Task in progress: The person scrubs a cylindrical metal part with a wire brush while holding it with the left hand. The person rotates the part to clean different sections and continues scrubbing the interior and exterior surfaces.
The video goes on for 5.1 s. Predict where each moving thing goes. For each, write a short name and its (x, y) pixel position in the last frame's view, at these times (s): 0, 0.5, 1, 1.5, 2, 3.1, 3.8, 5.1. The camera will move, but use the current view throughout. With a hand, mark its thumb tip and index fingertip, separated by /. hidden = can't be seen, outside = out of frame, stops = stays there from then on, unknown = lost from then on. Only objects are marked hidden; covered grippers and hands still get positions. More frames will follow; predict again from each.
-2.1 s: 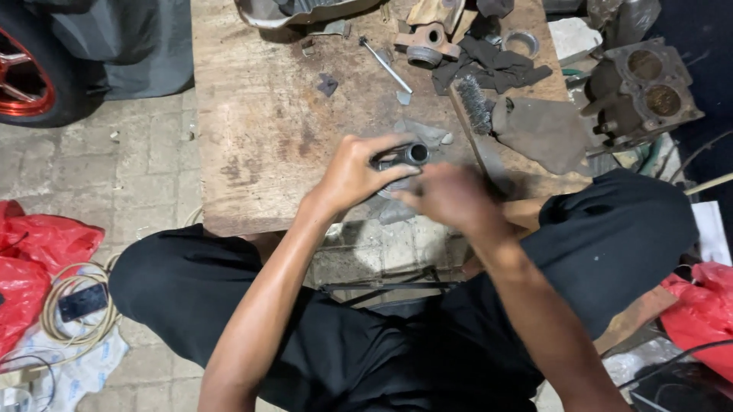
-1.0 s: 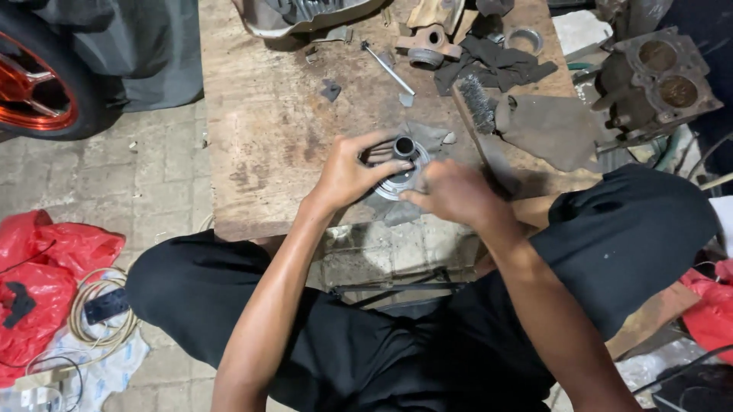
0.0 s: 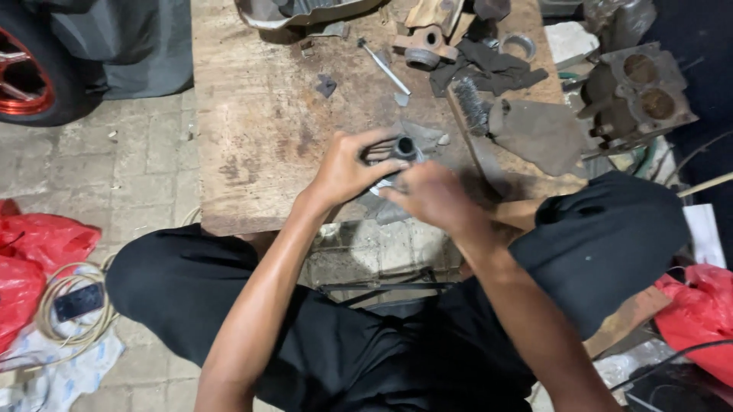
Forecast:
small dark abrasive scrubbing piece: hidden hidden hidden hidden hidden (452, 177) (440, 180) (432, 183)
left hand: (403, 163)/(402, 132) (401, 164)/(401, 131) (400, 163)/(399, 129) (400, 163)/(398, 129) (402, 164)/(400, 131) (407, 183)/(414, 153) (410, 170)/(413, 137) (410, 169)/(410, 138)
right hand: (387, 195)/(403, 197) (390, 194)/(403, 188) (400, 195)/(417, 192) (404, 193)/(422, 196) (394, 196)/(417, 194) (434, 182)/(448, 187) (419, 188)/(436, 195) (412, 193)/(424, 195)

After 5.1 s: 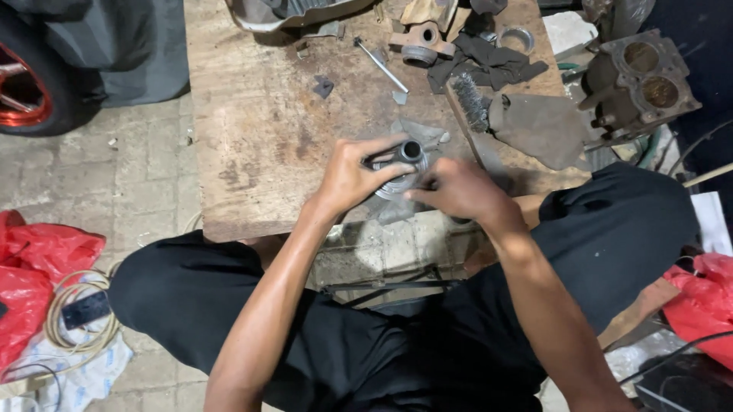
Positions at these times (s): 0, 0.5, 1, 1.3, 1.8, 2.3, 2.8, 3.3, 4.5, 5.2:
left hand: (407, 171)/(405, 140) (403, 171)/(402, 139) (398, 178)/(394, 144) (399, 182)/(394, 151) (406, 177)/(405, 146) (403, 175)/(409, 142) (409, 176)/(414, 144) (408, 177)/(413, 146) (406, 173)/(406, 140) (406, 174)/(407, 142)
right hand: (410, 194)/(422, 196) (390, 202)/(416, 197) (416, 177)/(431, 190) (414, 188)/(425, 193) (418, 189)/(428, 195) (401, 199)/(426, 191) (398, 198)/(422, 191) (412, 196)/(428, 197) (400, 196)/(417, 193) (396, 194)/(413, 192)

